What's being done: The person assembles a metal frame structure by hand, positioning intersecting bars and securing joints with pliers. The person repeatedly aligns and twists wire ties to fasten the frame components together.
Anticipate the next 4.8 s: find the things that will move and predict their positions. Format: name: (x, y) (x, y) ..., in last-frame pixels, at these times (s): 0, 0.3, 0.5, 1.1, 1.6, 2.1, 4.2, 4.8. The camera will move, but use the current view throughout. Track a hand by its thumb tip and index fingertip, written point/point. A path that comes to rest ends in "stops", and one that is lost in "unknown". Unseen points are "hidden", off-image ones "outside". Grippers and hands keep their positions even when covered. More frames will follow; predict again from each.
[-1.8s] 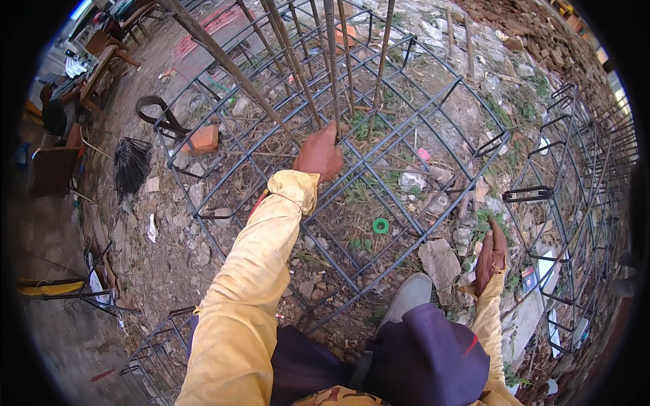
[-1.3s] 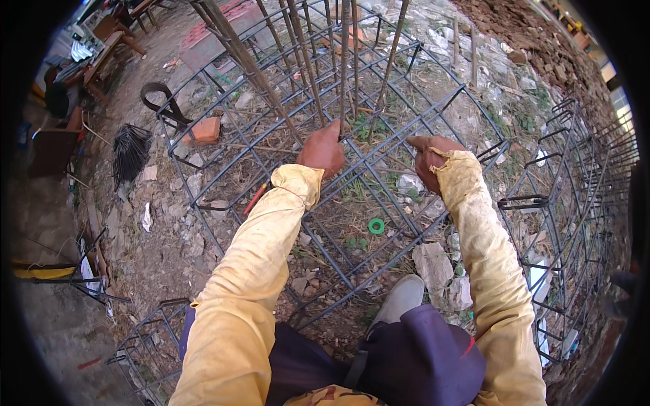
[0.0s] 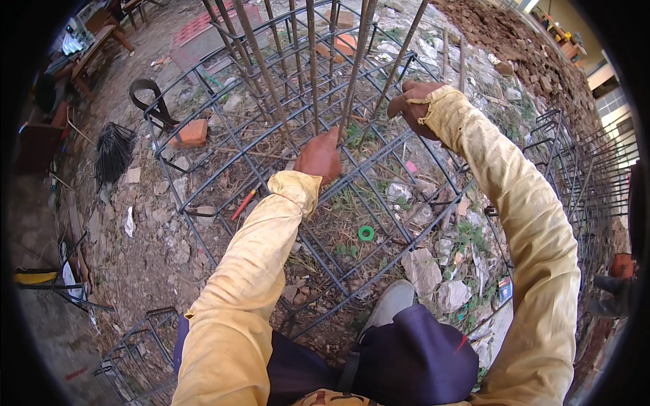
right hand: (416, 113)/(403, 112) (426, 109)/(419, 107) (395, 109)/(395, 107) (364, 147)/(362, 143) (355, 153)/(352, 148) (355, 151)/(351, 150) (356, 149)/(358, 148) (359, 146)/(356, 142)

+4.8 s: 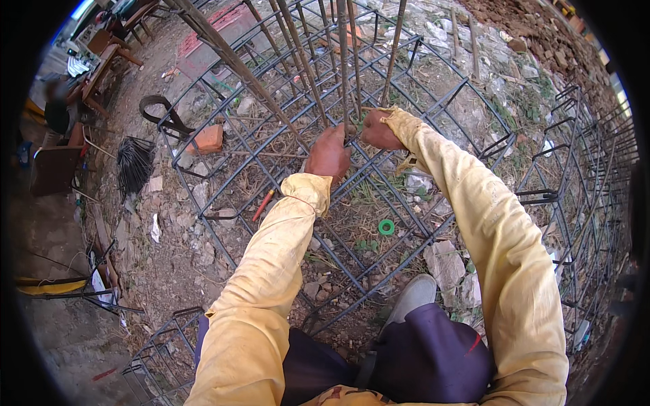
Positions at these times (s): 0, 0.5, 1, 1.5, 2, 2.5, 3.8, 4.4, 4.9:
thin tie wire: (355, 130) hidden hidden hidden hidden hidden (339, 135) (349, 133) (360, 138)
left hand: (346, 149)/(349, 131) (352, 146)/(349, 128) (353, 146)/(350, 129) (353, 146)/(350, 129) (352, 147)/(336, 133) (352, 148)/(335, 132) (339, 142)/(328, 124) (346, 139)/(339, 128) (349, 142)/(348, 133)
right hand: (372, 139)/(370, 136) (363, 142)/(361, 134) (368, 141)/(364, 134) (359, 119)/(357, 114) (348, 120)/(346, 111) (337, 124)/(340, 122) (346, 140)/(343, 136) (350, 142)/(350, 129) (369, 143)/(369, 139)

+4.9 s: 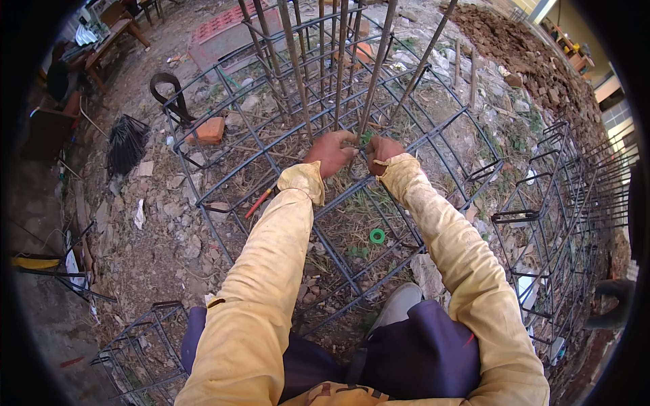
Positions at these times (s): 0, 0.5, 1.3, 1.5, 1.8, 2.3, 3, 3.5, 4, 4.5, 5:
left hand: (352, 152)/(351, 143) (354, 152)/(352, 145) (354, 150)/(354, 142) (354, 150)/(354, 142) (355, 150)/(356, 143) (355, 150)/(357, 143) (353, 150)/(355, 141) (354, 151)/(356, 143) (356, 150)/(359, 141) (365, 148)/(367, 137) (378, 152)/(374, 143)
right hand: (370, 155)/(369, 151) (373, 159)/(372, 149) (370, 156)/(372, 153) (369, 157)/(367, 149) (372, 147)/(375, 149) (380, 154)/(368, 144) (369, 151)/(376, 152) (387, 161)/(373, 148) (375, 155)/(377, 146) (380, 147)/(388, 140) (271, 206)/(279, 201)

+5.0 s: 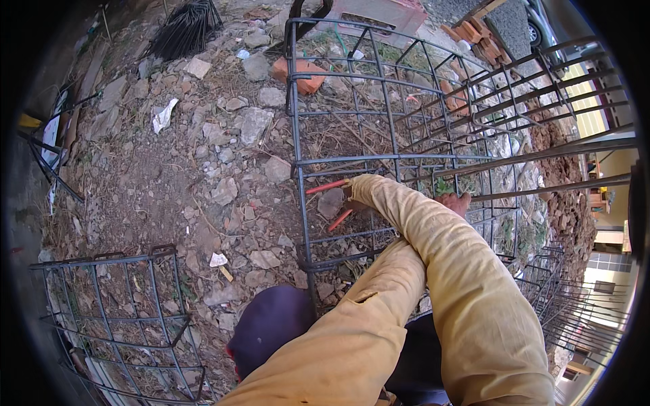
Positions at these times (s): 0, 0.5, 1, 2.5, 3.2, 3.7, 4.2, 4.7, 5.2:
red-handled pliers: (340, 197) (339, 197) (342, 224) (487, 242) (483, 222) (477, 234) (485, 230) (484, 224) (492, 226)
left hand: (463, 213)/(463, 203) (465, 215)/(465, 205) (455, 206)/(456, 198) (448, 200)/(447, 195) stops
right hand: (342, 198)/(348, 196) (346, 194)/(352, 199) (341, 207)/(347, 227) (479, 254)/(478, 239) (482, 230)/(481, 217) (473, 252)/(476, 238) (483, 237)/(491, 225) (485, 232)/(495, 244) (491, 238)/(502, 227)

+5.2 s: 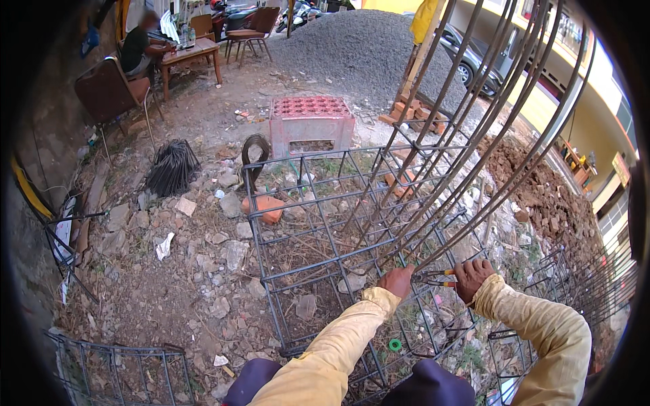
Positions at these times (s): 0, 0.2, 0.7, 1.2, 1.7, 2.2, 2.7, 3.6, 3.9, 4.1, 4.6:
red-handled pliers: (442, 278) (443, 281) (438, 280) (438, 278) (435, 280) (440, 281) (442, 277) (441, 287) (433, 278) (444, 282) (453, 289)
left hand: (405, 277)/(407, 273) (403, 276)/(405, 272) (402, 278)/(404, 273) (401, 277)/(400, 273) (400, 275)/(400, 271) (401, 277)/(403, 270) (403, 276)/(404, 271) (404, 277)/(405, 271) (401, 272)/(400, 263) (431, 284)/(415, 279) (444, 296)/(451, 298)
right hand: (453, 288)/(460, 274) (449, 291)/(459, 280) (449, 288)/(460, 282) (443, 287)/(453, 275) (442, 281)/(454, 296) (452, 305)/(458, 297) (458, 284)/(462, 271) (455, 306)/(461, 288) (448, 293)/(454, 278) (450, 285)/(457, 291) (462, 292)/(473, 291)

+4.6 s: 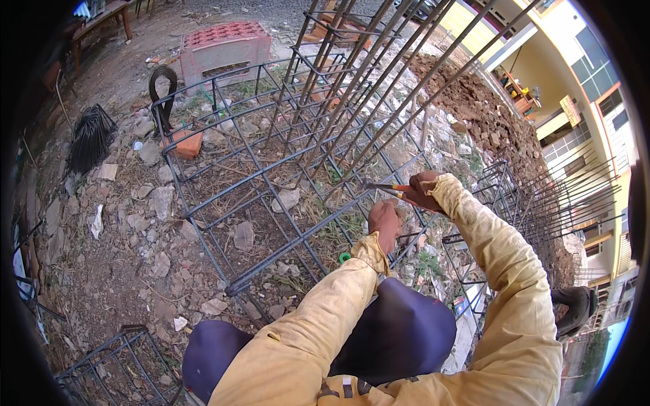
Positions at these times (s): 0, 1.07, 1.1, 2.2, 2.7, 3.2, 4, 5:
red-handled pliers: (396, 190) (463, 213) (459, 213) (422, 221) stops
thin tie wire: hidden hidden hidden (452, 291) (406, 232) (369, 219) (321, 202) (324, 205)
left hand: (388, 198)/(396, 200) (388, 203)/(397, 218) (388, 204)/(397, 219) (428, 217)/(438, 237) (416, 247)/(410, 255) (321, 210)/(313, 215) (318, 216)/(314, 217) (323, 222)/(326, 214)
right hand: (408, 193)/(419, 191) (474, 208)/(473, 203) (469, 206)/(468, 202) (461, 283)/(457, 284) (410, 222)/(406, 224) (343, 205)/(342, 209) (339, 198)/(330, 194) (335, 202)/(329, 200)

